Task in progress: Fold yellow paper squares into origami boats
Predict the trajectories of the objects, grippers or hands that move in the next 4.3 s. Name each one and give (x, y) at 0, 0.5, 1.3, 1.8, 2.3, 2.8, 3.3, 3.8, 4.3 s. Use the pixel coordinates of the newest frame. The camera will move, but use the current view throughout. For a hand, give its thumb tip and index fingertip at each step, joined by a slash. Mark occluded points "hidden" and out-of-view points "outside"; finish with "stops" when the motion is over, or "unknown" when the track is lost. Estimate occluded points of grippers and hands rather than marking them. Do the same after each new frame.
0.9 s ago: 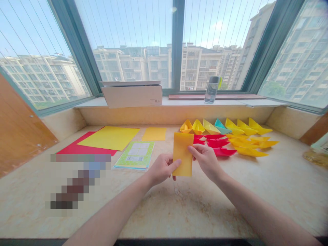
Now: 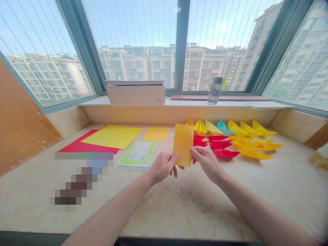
yellow paper square: (183, 145) (183, 144) (183, 140) (179, 147) (182, 160) (184, 166) (184, 170) (182, 165) (184, 168)
left hand: (180, 154)/(182, 164) (179, 151)/(182, 160) (180, 153)/(181, 165) (179, 153)/(178, 164) (182, 158)/(184, 167) (184, 166)/(183, 175) (185, 168)/(183, 177) (184, 163)/(185, 173) (185, 167)/(185, 176)
right hand: (190, 148)/(186, 155) (185, 154)/(187, 162) (187, 151)/(187, 160) (184, 155)/(186, 166) (189, 151)/(190, 161) (194, 146)/(195, 158) (195, 146)/(194, 159) (188, 155)/(190, 168) (192, 152)/(192, 168)

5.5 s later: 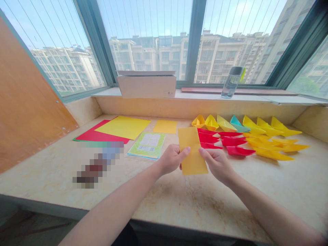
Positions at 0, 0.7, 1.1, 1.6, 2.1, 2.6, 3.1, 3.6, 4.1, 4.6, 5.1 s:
yellow paper square: (192, 151) (197, 145) (197, 146) (194, 146) (193, 146) (197, 142) (193, 153) (196, 146) (198, 149) (196, 155) (192, 158)
left hand: (191, 149)/(190, 161) (186, 143)/(193, 152) (190, 145)/(196, 149) (190, 145)/(192, 150) (191, 147)/(190, 150) (189, 145)/(190, 150) (186, 142)/(188, 143) (185, 141)/(187, 141) (185, 140)/(185, 146) (186, 144)/(183, 142) (183, 139)/(180, 139)
right hand: (199, 150)/(199, 166) (205, 142)/(195, 144) (202, 144)/(201, 133) (194, 151)/(193, 138) (192, 154)/(191, 140) (205, 141)/(197, 135) (198, 150)/(189, 143) (206, 146)/(198, 136) (206, 151)/(199, 145) (207, 153)/(198, 150) (200, 151)/(195, 146)

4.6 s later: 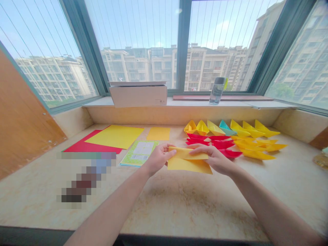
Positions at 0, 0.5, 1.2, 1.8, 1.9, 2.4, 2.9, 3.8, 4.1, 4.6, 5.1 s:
yellow paper square: (189, 161) (185, 164) (189, 175) (188, 171) (188, 171) (188, 173) (188, 174) (189, 175) (190, 173) (188, 169) (186, 166)
left hand: (178, 151)/(176, 149) (175, 146)/(173, 146) (184, 159)/(183, 155) (184, 157)/(185, 150) (184, 157)/(185, 153) (184, 157)/(187, 155) (184, 158)/(186, 155) (185, 160)/(187, 158) (186, 160)/(189, 156) (181, 151)/(184, 153) (179, 148)/(180, 151)
right hand: (199, 159)/(190, 156) (191, 157)/(187, 152) (190, 160)/(187, 162) (190, 156)/(188, 158) (190, 158)/(188, 158) (189, 158)/(188, 161) (189, 160)/(187, 159) (189, 162)/(188, 162) (190, 160)/(188, 159) (192, 156)/(189, 156) (192, 159)/(190, 159)

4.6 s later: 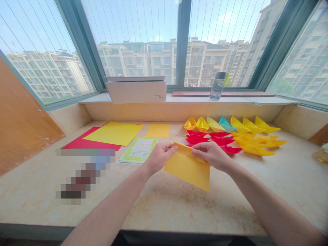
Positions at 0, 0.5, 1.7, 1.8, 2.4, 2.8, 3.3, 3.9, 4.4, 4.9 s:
yellow paper square: (188, 166) (185, 163) (183, 161) (186, 167) (188, 172) (186, 171) (183, 162) (185, 154) (186, 155) (182, 150)
left hand: (181, 148)/(183, 149) (178, 145)/(179, 147) (177, 145)/(178, 150) (179, 148)/(181, 153) (180, 149)/(182, 155) (180, 149)/(178, 155) (175, 143)/(175, 147) (177, 148)/(177, 144) (177, 147)/(179, 145) (173, 143)/(174, 142)
right hand: (191, 152)/(188, 152) (191, 156)/(190, 155) (192, 151)/(191, 156) (190, 152)/(190, 159) (188, 158)/(195, 165) (190, 156)/(200, 164) (194, 147)/(196, 155) (197, 144)/(199, 149) (198, 143)/(196, 136) (199, 152)/(192, 145)

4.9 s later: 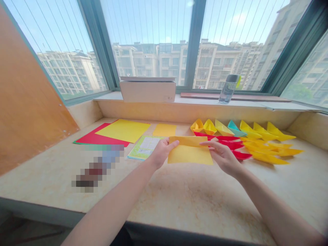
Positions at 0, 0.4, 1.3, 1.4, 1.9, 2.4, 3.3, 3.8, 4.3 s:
yellow paper square: (190, 150) (192, 148) (187, 162) (186, 152) (188, 151) (191, 154) (188, 155) (189, 151) (189, 150)
left hand: (181, 142)/(182, 142) (184, 145)/(185, 144) (193, 152)/(193, 152) (187, 144)/(186, 143) (188, 147)/(186, 144) (191, 150)/(191, 151) (188, 147)/(190, 150) (188, 146)/(191, 147) (189, 144)/(191, 144)
right hand: (207, 154)/(200, 146) (203, 155)/(198, 143) (197, 154)/(195, 138) (198, 151)/(194, 138) (195, 152)/(192, 147) (198, 149)/(196, 144) (194, 157)/(190, 143) stops

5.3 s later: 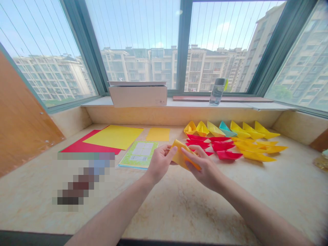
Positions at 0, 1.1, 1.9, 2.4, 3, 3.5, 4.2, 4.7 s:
yellow paper square: (183, 154) (187, 159) (199, 185) (190, 169) (179, 150) (184, 153) (185, 155) (187, 156)
left hand: (179, 148)/(180, 149) (181, 154)/(181, 155) (193, 170)/(192, 175) (183, 158)/(183, 161) (170, 145)/(170, 146) (174, 149)/(173, 149) (177, 154)/(176, 151) (172, 153)/(175, 151)
right hand: (189, 162)/(181, 150) (193, 153)/(190, 151) (186, 160)/(185, 165) (190, 163)/(194, 169) (190, 154)/(187, 152) (190, 155)/(189, 153) (194, 156)/(191, 156) (200, 155)/(194, 153)

